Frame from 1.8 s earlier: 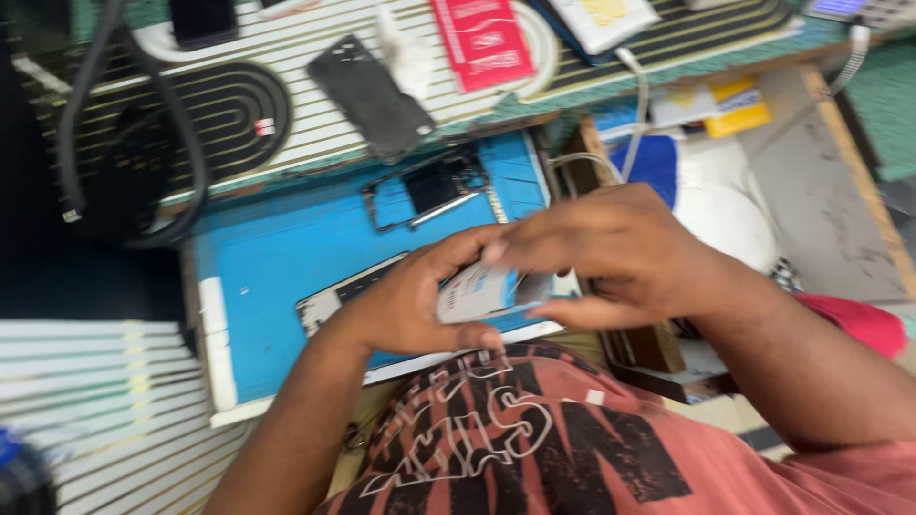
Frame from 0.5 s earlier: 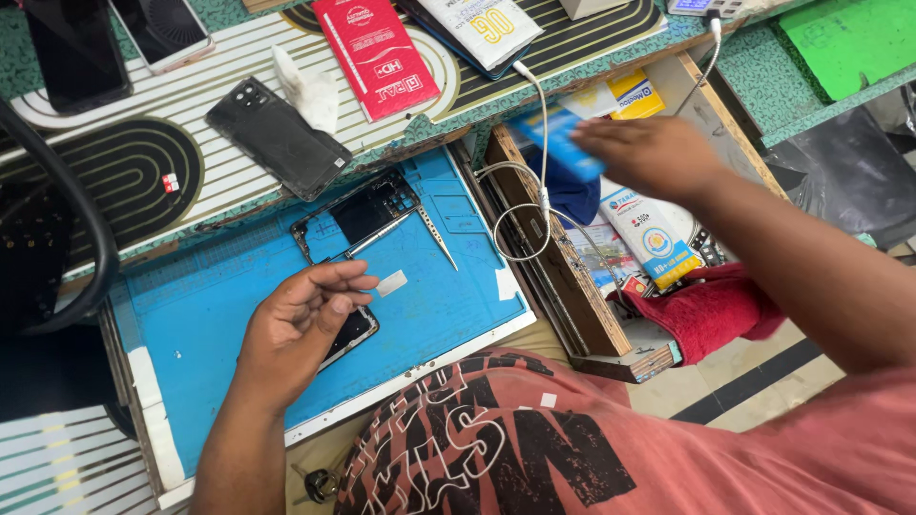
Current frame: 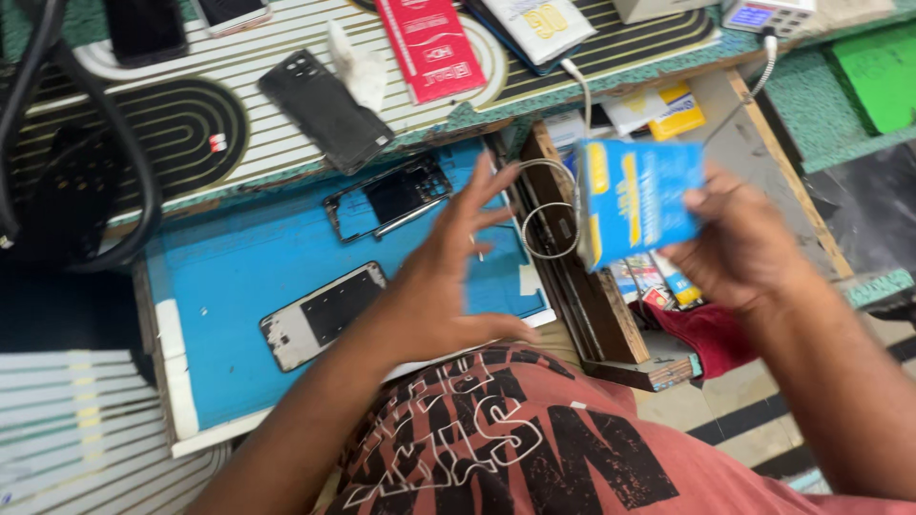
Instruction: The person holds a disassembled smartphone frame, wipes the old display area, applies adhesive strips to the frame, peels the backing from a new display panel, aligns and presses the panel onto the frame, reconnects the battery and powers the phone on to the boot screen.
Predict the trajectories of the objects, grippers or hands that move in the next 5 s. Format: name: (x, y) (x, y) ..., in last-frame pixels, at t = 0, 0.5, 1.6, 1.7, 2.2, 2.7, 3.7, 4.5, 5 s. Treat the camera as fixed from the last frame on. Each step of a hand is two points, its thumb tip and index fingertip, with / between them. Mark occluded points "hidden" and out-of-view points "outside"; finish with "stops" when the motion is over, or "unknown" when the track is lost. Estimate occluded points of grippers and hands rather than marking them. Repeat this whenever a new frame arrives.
blue packet with yellow labels: (640, 200) (537, 263) (695, 249) stops
white packet with diamond logo: hidden hidden hidden hidden (705, 178) (552, 280) (706, 235) stops
white HD packet with red stripe: hidden hidden hidden hidden hidden (570, 128) (570, 128) (607, 144) (614, 153)
left hand: (527, 337)/(482, 171) (561, 322)/(548, 199) (444, 270)/(449, 238) (435, 271)/(440, 240) (475, 281)/(471, 210) (603, 353)/(580, 225) (405, 265)/(396, 218) (398, 263)/(395, 223) (408, 271)/(408, 232)
right hand: (686, 192)/(658, 173) (544, 305)/(521, 202) (569, 149)/(561, 124) (579, 149)/(559, 124) (747, 185)/(733, 167) (579, 289)/(548, 208) (649, 215)/(681, 191) (645, 165)/(629, 147) (651, 161)/(635, 136)

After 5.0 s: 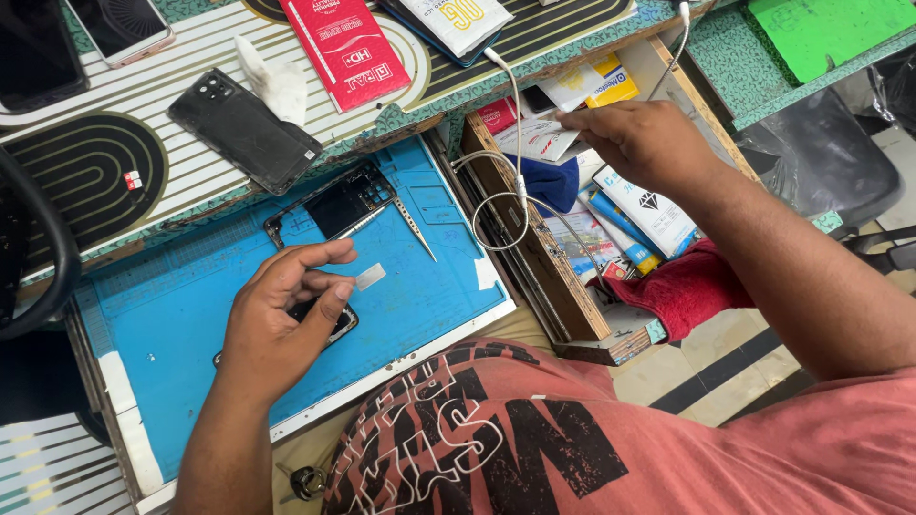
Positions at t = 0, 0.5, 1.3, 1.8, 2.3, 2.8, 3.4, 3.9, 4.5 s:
white HD packet with red stripe: (538, 139) (550, 145) (579, 212) stops
left hand: (349, 287)/(344, 247) (355, 285)/(352, 245) (269, 293)/(264, 263) (257, 293)/(252, 264) (230, 298)/(224, 271) (220, 296)/(215, 275) (223, 298)/(218, 277) stops
right hand: (582, 140)/(564, 117) (601, 143)/(595, 129) (499, 144)/(492, 118) (497, 117)/(502, 110) (497, 128)/(480, 111) (507, 109)/(504, 110) (500, 137)/(483, 103) (512, 106)/(506, 97) (571, 148)/(547, 114)

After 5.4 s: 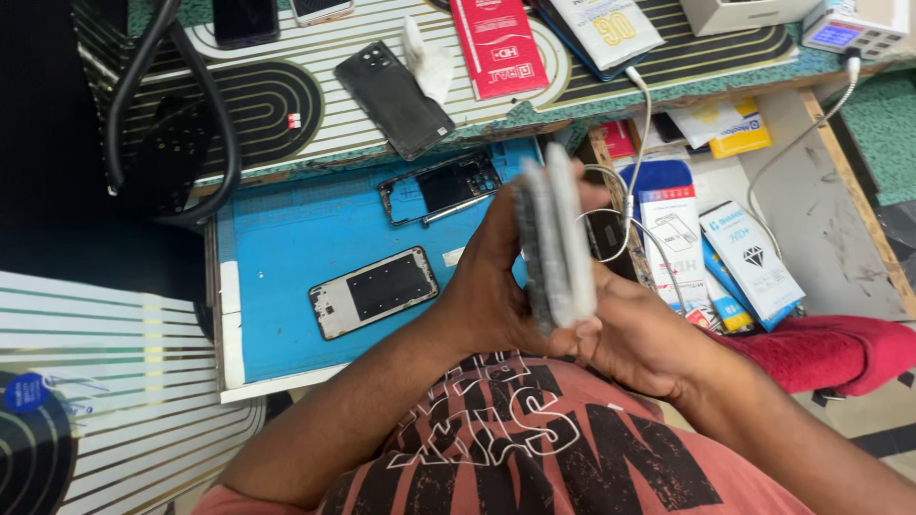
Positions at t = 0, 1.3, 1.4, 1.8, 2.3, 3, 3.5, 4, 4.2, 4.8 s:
white and yellow combo LCD packet: (571, 236) (527, 268) (529, 270) (568, 259) (559, 213) (466, 200) stops
bubble wrap sleeve with black packet: (538, 246) (492, 266) (490, 267) (502, 278) (510, 272) (440, 306) (413, 338) (387, 325) (371, 334) (213, 345)
dark display panel with orange flex cable: hidden hidden hidden hidden hidden hidden (442, 289) (479, 215) (510, 160) (400, 264)
left hand: (592, 344)/(557, 175) (496, 332)/(501, 223) (495, 332)/(498, 223) (509, 331)/(500, 232) (502, 326)/(495, 225) (420, 349)/(466, 264) (392, 335)/(484, 324) (329, 306)/(454, 315) (312, 317)/(436, 323) (121, 361)/(291, 278)
right hand: (581, 284)/(548, 249) (495, 319)/(501, 216) (498, 318)/(502, 216) (538, 299)/(554, 204) (529, 247)/(549, 160) (519, 253)/(517, 235) (479, 307)/(468, 294) (531, 165)/(535, 162) (580, 96)/(582, 109) (438, 228)/(429, 203)

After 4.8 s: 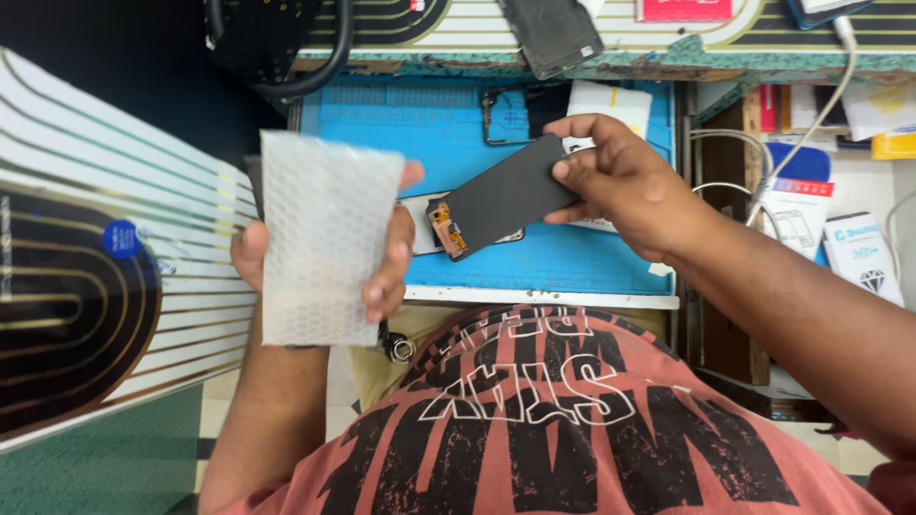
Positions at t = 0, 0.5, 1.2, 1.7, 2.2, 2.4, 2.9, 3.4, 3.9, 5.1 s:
white packet with diamond logo: (863, 262) (863, 262) (863, 262) (863, 262) (863, 262) (863, 262) (863, 262) (872, 250) (880, 240) hidden
white and yellow combo LCD packet: (607, 126) (607, 126) (605, 142) (581, 186) (670, 243) (915, 172) (805, 225) (881, 284) (812, 274) (825, 138)
bubble wrap sleeve with black packet: (326, 239) (276, 221) (302, 190) (471, 202) (667, 146) (814, 155) hidden hidden hidden hidden
dark display panel with orange flex cable: (504, 196) (465, 193) (495, 178) stops
red cloth: outside outside outside outside outside outside outside outside outside (861, 294)
left hand: (239, 234)/(410, 185) (204, 213)/(334, 133) (244, 173)/(323, 113) (417, 171)/(458, 150) (645, 235)/(650, 175) (656, 241)/(662, 161) (565, 204)/(579, 166) (530, 190)/(543, 163) (544, 201)/(559, 176) (543, 210)/(558, 183)
right hand: (562, 166)/(554, 135) (516, 188)/(509, 129) (619, 211)/(599, 153) (653, 264)/(621, 216) (678, 271)/(682, 192) (880, 199)/outside (793, 242)/(830, 214) (877, 288)/(902, 274) (808, 289)/(877, 279) (840, 101)/(838, 93)

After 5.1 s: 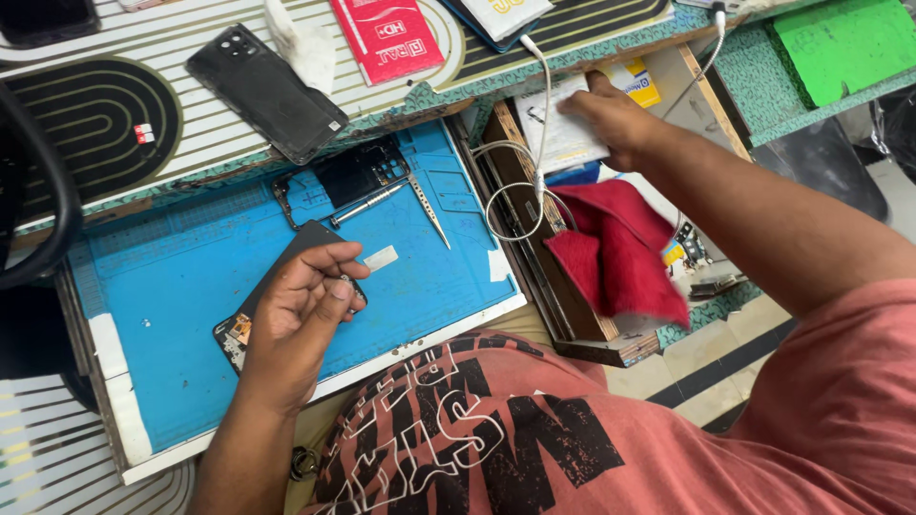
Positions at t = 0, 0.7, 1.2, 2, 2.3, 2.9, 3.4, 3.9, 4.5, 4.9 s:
white packet with blue and yellow end: (635, 252) (635, 252) (635, 252) (635, 252) (635, 252) (654, 196) (552, 108) (534, 107) stops
white and yellow combo LCD packet: (561, 126) (538, 111) (536, 108) (536, 108) (536, 108) (536, 108) hidden hidden hidden hidden
red cloth: (615, 250) (590, 241) (622, 240) (792, 378) (687, 301) stops
blue cloth: (575, 175) (575, 175) (575, 175) (575, 175) (575, 175) (575, 175) (575, 175) (560, 195) (641, 225) (646, 231)
left hand: (346, 287)/(354, 254) (360, 290)/(370, 259) (345, 282)/(354, 248) (372, 269)/(383, 236) (361, 272)/(371, 240) (331, 276)/(338, 241) (326, 281)/(334, 246) (330, 279)/(335, 246) (298, 282)/(303, 245) (284, 281)/(288, 245)
right hand: (556, 95)/(557, 88) (522, 91)/(524, 71) (662, 206)/(645, 190) (836, 259)/(840, 258) (707, 225)/(714, 205) (661, 200)/(678, 176) (570, 84)/(564, 88) (561, 228)/(548, 209) (661, 231)/(646, 220) (618, 234)/(619, 192)

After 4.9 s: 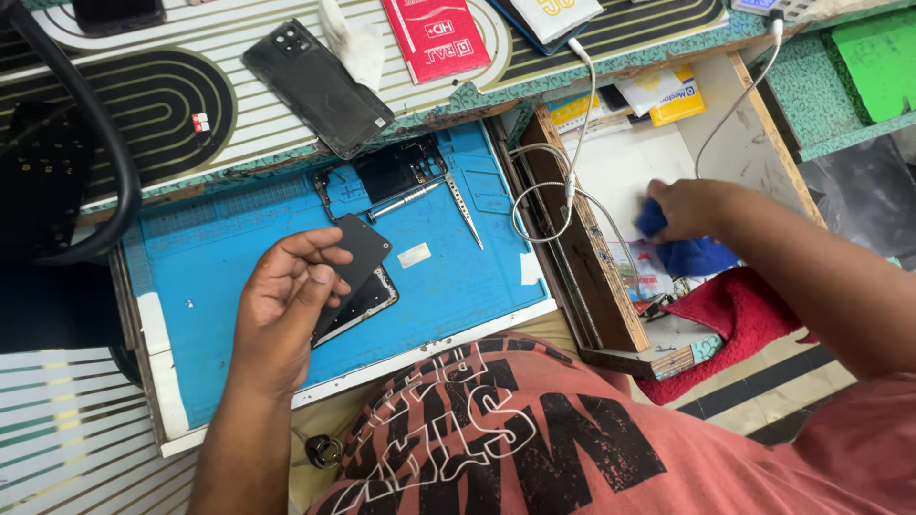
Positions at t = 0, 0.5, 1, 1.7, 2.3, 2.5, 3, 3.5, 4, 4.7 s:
dark display panel with orange flex cable: (352, 253) (352, 253) (313, 278) (319, 281) (318, 278) (313, 280) (300, 289) (317, 242) (355, 209) (358, 207)
blue cloth: (684, 243) (637, 167) stops
white packet with yellow OG lettering: (555, 13) (555, 13) (555, 13) outside (658, 127) (587, 110) hidden hidden hidden hidden
left hand: (327, 272)/(332, 237) (290, 267)/(289, 233) (345, 313)/(290, 235) (349, 314)/(305, 237) (351, 313)/(309, 230) (347, 316)/(304, 232) (310, 276)/(310, 230) (331, 235)/(316, 179) (360, 220)/(327, 175) (355, 220)/(327, 170)
right hand: (654, 244)/(657, 202) (637, 148)/(640, 122) (586, 121)/(602, 104) outside (686, 96)/(679, 121) (615, 86)/(600, 92) (651, 119)/(648, 116) (455, 303)/(423, 259) (455, 270)/(432, 232) (469, 249)/(433, 244)

